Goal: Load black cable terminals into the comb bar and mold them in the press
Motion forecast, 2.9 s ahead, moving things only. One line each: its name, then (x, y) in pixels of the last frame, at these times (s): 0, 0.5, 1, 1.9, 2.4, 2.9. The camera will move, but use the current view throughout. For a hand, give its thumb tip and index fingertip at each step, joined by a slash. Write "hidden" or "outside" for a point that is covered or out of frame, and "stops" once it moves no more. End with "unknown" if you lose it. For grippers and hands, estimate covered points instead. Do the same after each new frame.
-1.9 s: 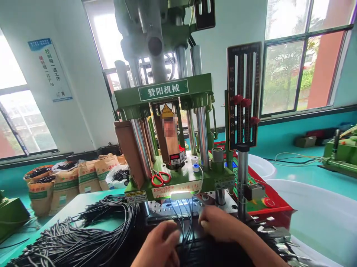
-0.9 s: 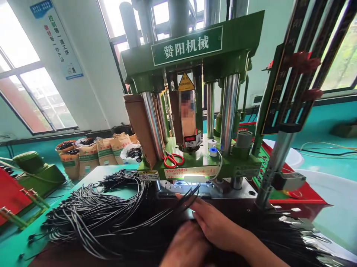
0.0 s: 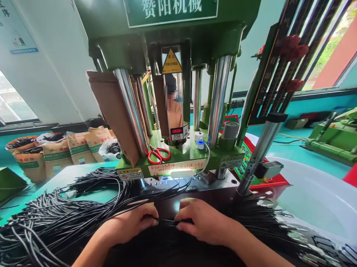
left hand: (155, 222)/(157, 223) (161, 229)/(161, 225) (159, 223)/(161, 217) (160, 219)/(161, 220) (154, 216)/(158, 221) (164, 247)/(165, 215)
right hand: (179, 229)/(179, 229) (178, 227)/(180, 227) (179, 220)/(179, 223) (178, 228)/(169, 217) (178, 217)/(175, 216) (178, 217)/(176, 216)

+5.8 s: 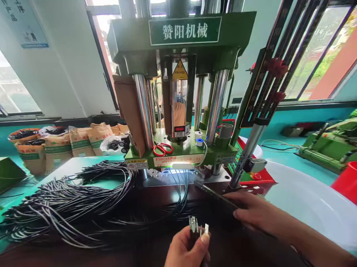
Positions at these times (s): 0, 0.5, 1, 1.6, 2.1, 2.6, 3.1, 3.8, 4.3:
metal comb bar: (237, 211) (219, 219) (216, 220) (219, 221) (217, 218) (214, 220) (222, 219) (218, 221) (218, 222)
bunch of black cables with terminals: (197, 233) (210, 235) (211, 236) (205, 233) (202, 229) (201, 230) (193, 224) (208, 232) (208, 232)
left hand: (210, 232)/(208, 239) (231, 241)/(222, 250) (229, 241)/(226, 254) (223, 238)/(216, 243) (222, 230)/(214, 239) (220, 231)/(214, 241) (211, 228)/(205, 225) (221, 227)/(217, 238) (222, 230)/(216, 242)
right hand: (235, 215)/(222, 204) (225, 215)/(213, 208) (223, 220)/(211, 212) (225, 220)/(213, 210) (225, 220)/(212, 212) (222, 224)/(210, 214) (230, 222)/(218, 214) (227, 224)/(214, 218) (228, 227)/(214, 217)

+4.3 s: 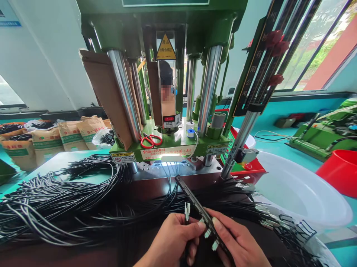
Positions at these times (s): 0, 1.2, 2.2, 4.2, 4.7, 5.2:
metal comb bar: (204, 214) (206, 217) (209, 217) hidden (204, 231) (199, 235)
bunch of black cables with terminals: (194, 225) (194, 226) (192, 225) (199, 239) (199, 243) (195, 249)
left hand: (208, 223)/(202, 234) (198, 213)/(193, 224) (183, 208)/(183, 207) (183, 215)/(180, 229) (184, 214)/(180, 229) (156, 200)/(155, 215)
right hand: (214, 220)/(201, 209) (215, 219)/(203, 214) (219, 222)/(206, 214) unknown

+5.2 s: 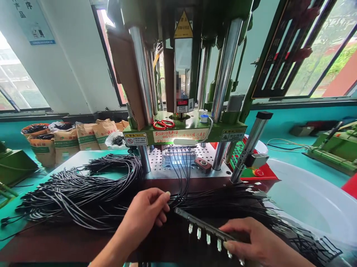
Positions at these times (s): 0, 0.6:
left hand: (173, 193)/(171, 207) (186, 168)/(188, 170)
right hand: (225, 242)/(219, 237) (207, 222)/(201, 215)

